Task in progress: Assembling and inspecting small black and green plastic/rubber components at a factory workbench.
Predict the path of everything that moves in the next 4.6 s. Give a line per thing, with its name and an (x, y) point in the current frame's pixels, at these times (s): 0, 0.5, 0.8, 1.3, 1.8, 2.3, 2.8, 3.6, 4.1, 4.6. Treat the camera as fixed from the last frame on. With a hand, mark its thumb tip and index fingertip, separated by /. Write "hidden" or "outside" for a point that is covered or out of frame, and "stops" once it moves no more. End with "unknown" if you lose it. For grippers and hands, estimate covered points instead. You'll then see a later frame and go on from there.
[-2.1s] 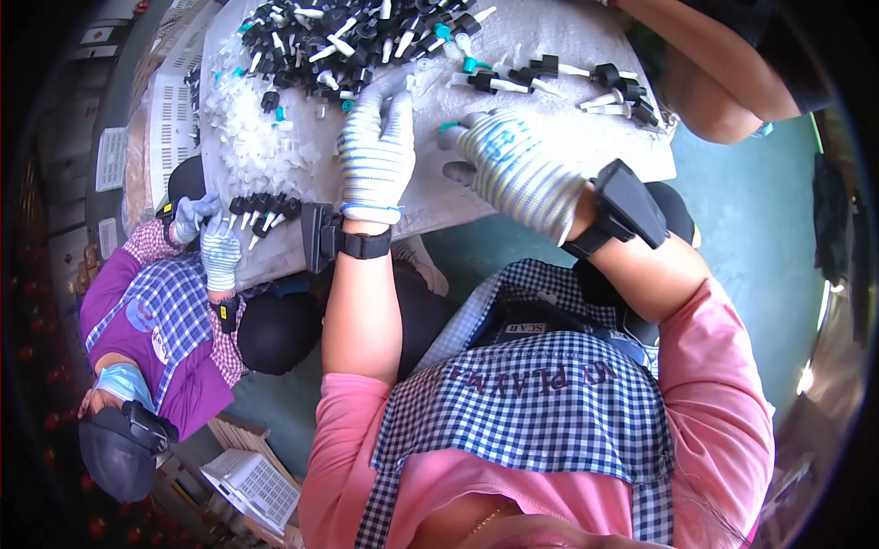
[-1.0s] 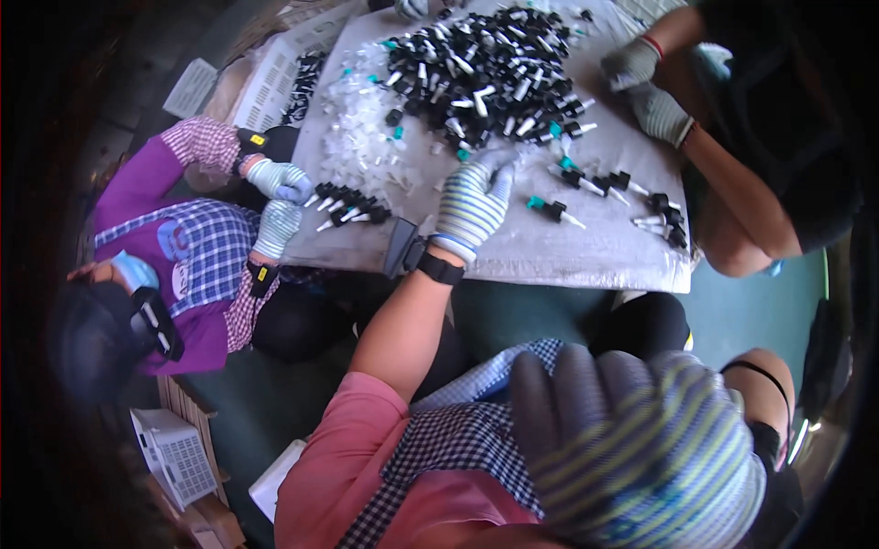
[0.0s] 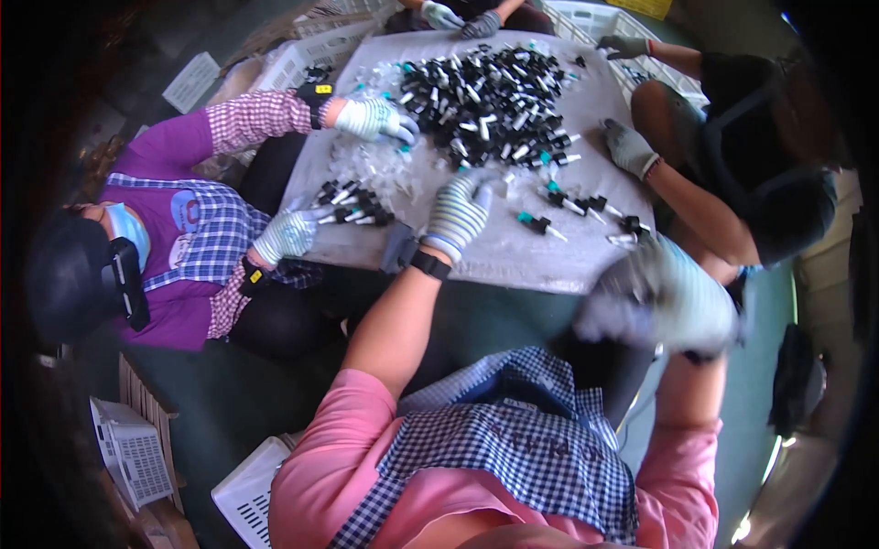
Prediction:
black pump head with white stem: hidden hidden hidden hidden (553, 167) (559, 182) (547, 204) (575, 169) (568, 170) (555, 186)
left hand: (486, 186)/(492, 177) (490, 174)/(494, 166) (483, 170)/(489, 160) (525, 168)/(520, 150) (536, 170)/(536, 164) (509, 207)/(516, 193) (519, 202)/(520, 189) (548, 206)/(553, 190) (550, 213)/(547, 201) (550, 208)/(538, 189)
right hand: (592, 330)/(599, 329) (544, 211)/(539, 240) (499, 232)/(498, 238) (550, 207)/(549, 213) (571, 175)/(549, 183) (549, 190)/(554, 175) (544, 216)/(547, 196) (572, 181)/(572, 169) (569, 186)/(568, 173) (551, 197)/(556, 183)

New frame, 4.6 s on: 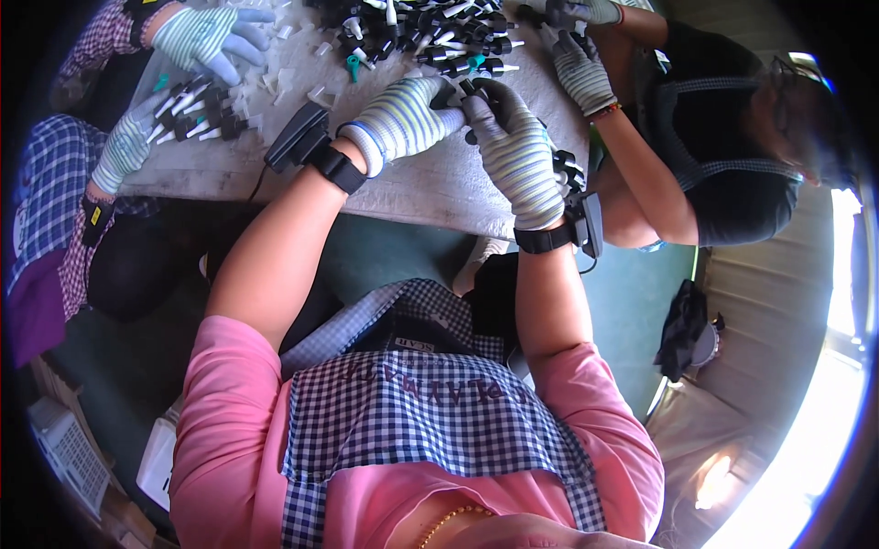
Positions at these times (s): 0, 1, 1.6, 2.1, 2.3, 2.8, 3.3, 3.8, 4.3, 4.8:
black pump head with white stem: (474, 92) (456, 97) (411, 129) hidden hidden hidden (454, 146) (474, 147) (467, 148) (467, 148)
left hand: (460, 118)/(447, 91) (439, 89)/(452, 76) (395, 25)/(418, 44) (465, 111)/(418, 104) (471, 130)/(421, 128) (470, 130)/(429, 121) (441, 81)/(452, 51) (399, 96)/(420, 78) (386, 95)/(426, 53) (351, 70)/(362, 41)
right hand: (467, 106)/(475, 89) (447, 117)/(461, 94) (389, 144)/(401, 113) (381, 158)/(387, 125) (407, 145)/(389, 126) (391, 159)/(392, 132) (440, 160)/(453, 134) (454, 158)/(466, 139) (435, 132)/(445, 108) (433, 129)/(434, 114)

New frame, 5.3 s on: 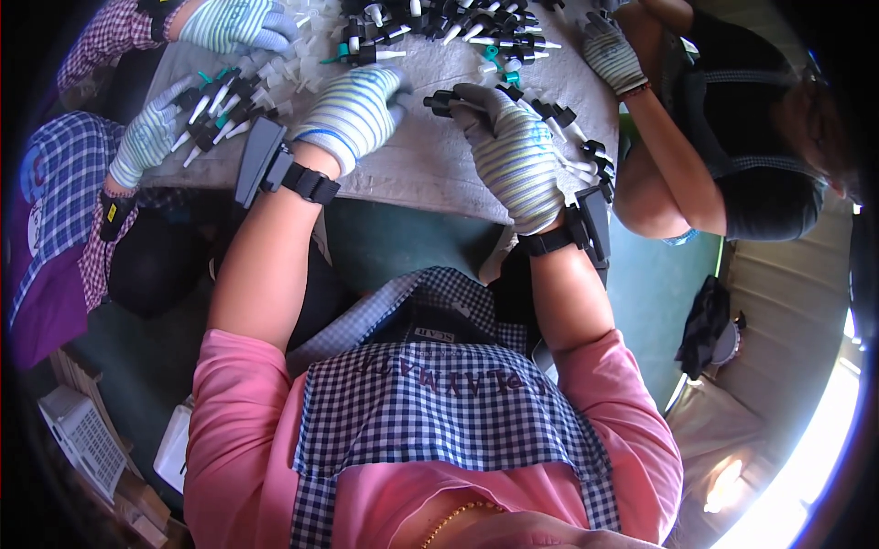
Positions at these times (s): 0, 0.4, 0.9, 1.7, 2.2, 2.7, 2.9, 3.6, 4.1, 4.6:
black pump head with white stem: (446, 103) (449, 113) (442, 117) (454, 99) (437, 126) hidden hidden hidden (444, 136) hidden
black pump head with white stem: hidden hidden hidden hidden hidden (365, 50) (365, 50) (365, 50) (377, 60) (390, 71)
left hand: (391, 102)/(393, 84) (417, 127)/(416, 98) (412, 126)/(422, 102) (417, 98)/(425, 80) (438, 118)/(442, 95) (476, 123)/(434, 117) (475, 116)/(449, 109) (503, 118)/(443, 117) (373, 62)/(382, 20) (403, 86)/(418, 64)
right hand: (461, 112)/(462, 95) (464, 118)/(461, 105) (458, 130)/(457, 117) (472, 111)/(469, 95) (409, 134)/(426, 102) (396, 175)/(395, 153) (399, 164)/(403, 138) (399, 169)/(400, 135) (426, 147)/(437, 119) (457, 121)/(475, 86)

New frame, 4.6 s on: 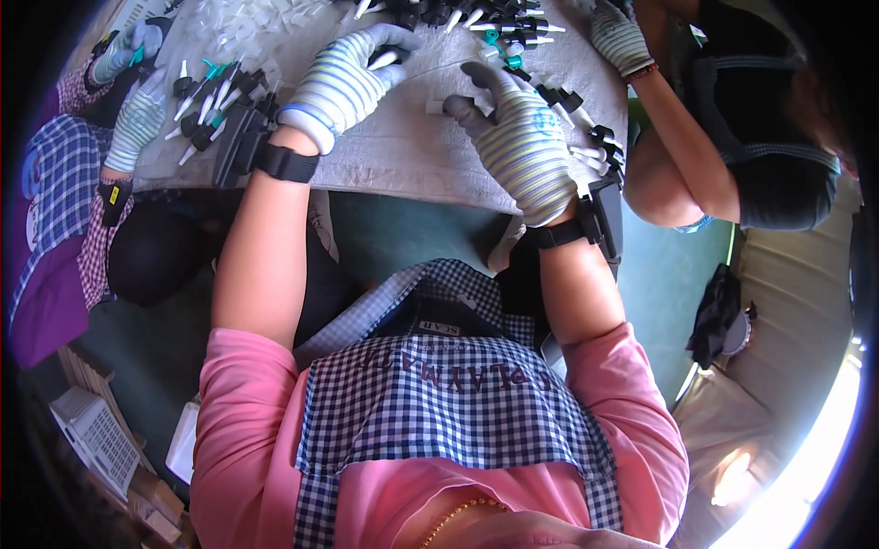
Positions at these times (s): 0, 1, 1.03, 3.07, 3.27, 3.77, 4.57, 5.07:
black pump head with white stem: (387, 56) (467, 80) (464, 83) (400, 144) (398, 142) (396, 139) (391, 134) (454, 99)
left hand: (401, 72)/(416, 49) (417, 45)/(428, 5) (416, 50)/(431, 8) (434, 84)/(430, 81) (470, 111)/(430, 103) (466, 108)/(433, 106) (385, 42)/(418, 76) (417, 49)/(427, 41)
right hand: (458, 104)/(474, 69) (450, 97)/(466, 55) (447, 99)/(465, 59) (388, 158)/(389, 116) (388, 168)/(387, 141) (386, 176)/(387, 145) (370, 157)/(380, 111) (433, 108)/(433, 85)

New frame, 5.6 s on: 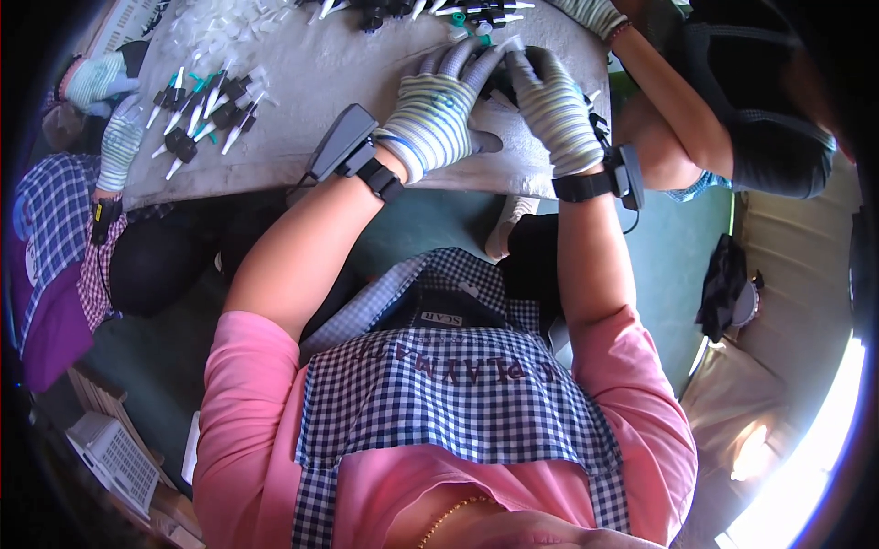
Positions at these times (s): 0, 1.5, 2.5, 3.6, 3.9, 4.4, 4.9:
bunch of black and teal pump heads: (505, 78) (456, 36) (404, 40) hidden hidden hidden hidden
black pump head with white stem: hidden hidden hidden hidden hidden (374, 4) (359, 21)
left hand: (491, 132)/(499, 48) (457, 53)/(452, 9) (433, 41)/outside (181, 421)/(170, 419) (150, 284)/(106, 266) (360, 23)/outside (370, 38)/(354, 17)
right hand: (515, 54)/(514, 56) (510, 19)/(478, 6) (464, 38)/(443, 14) (224, 297)/(209, 290) (341, 121)/(324, 108) (376, 85)/(358, 77) (400, 66)/(402, 39)

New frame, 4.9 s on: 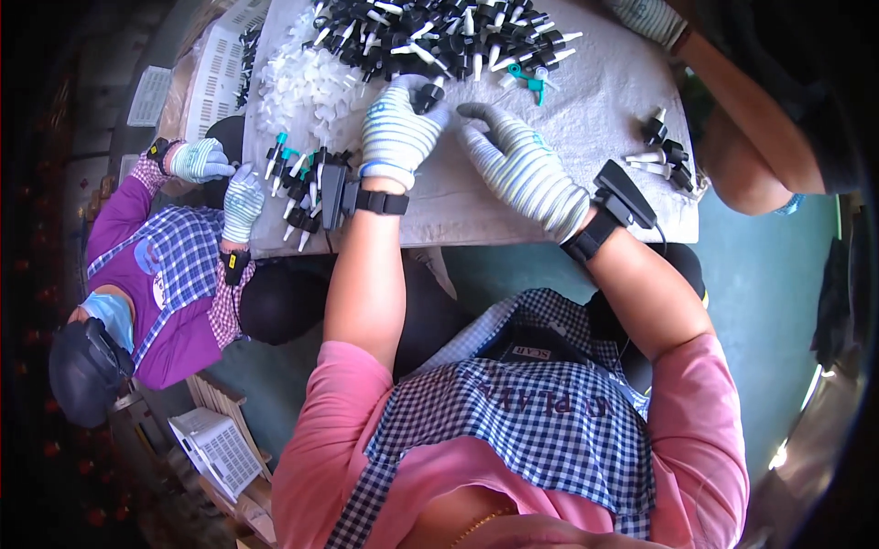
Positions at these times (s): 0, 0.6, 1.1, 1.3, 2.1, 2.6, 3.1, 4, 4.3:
black pump head with white stem: (429, 95) (483, 147) (470, 121) (464, 138) (466, 160) (455, 166) (475, 121) (481, 129) (477, 137)
handful of translucent plastic clips: hidden hidden hidden (318, 84) (311, 85) (384, 81) (418, 116) (418, 128) (418, 128)
left hand: (444, 108)/(425, 90) (421, 103)/(417, 96) (380, 94)/(348, 70) (401, 94)/(367, 69) (333, 82)/(302, 83) (385, 69)/(381, 71) (404, 115)/(405, 87) (435, 139)/(424, 97) (388, 131)/(398, 113)
right hand: (468, 139)/(468, 109) (499, 157)/(490, 129) (459, 140)/(459, 117) (453, 159)/(455, 137) (455, 179)/(459, 160) (449, 189)/(444, 163) (462, 136)/(466, 120) (479, 143)/(484, 122) (479, 151)/(476, 123)

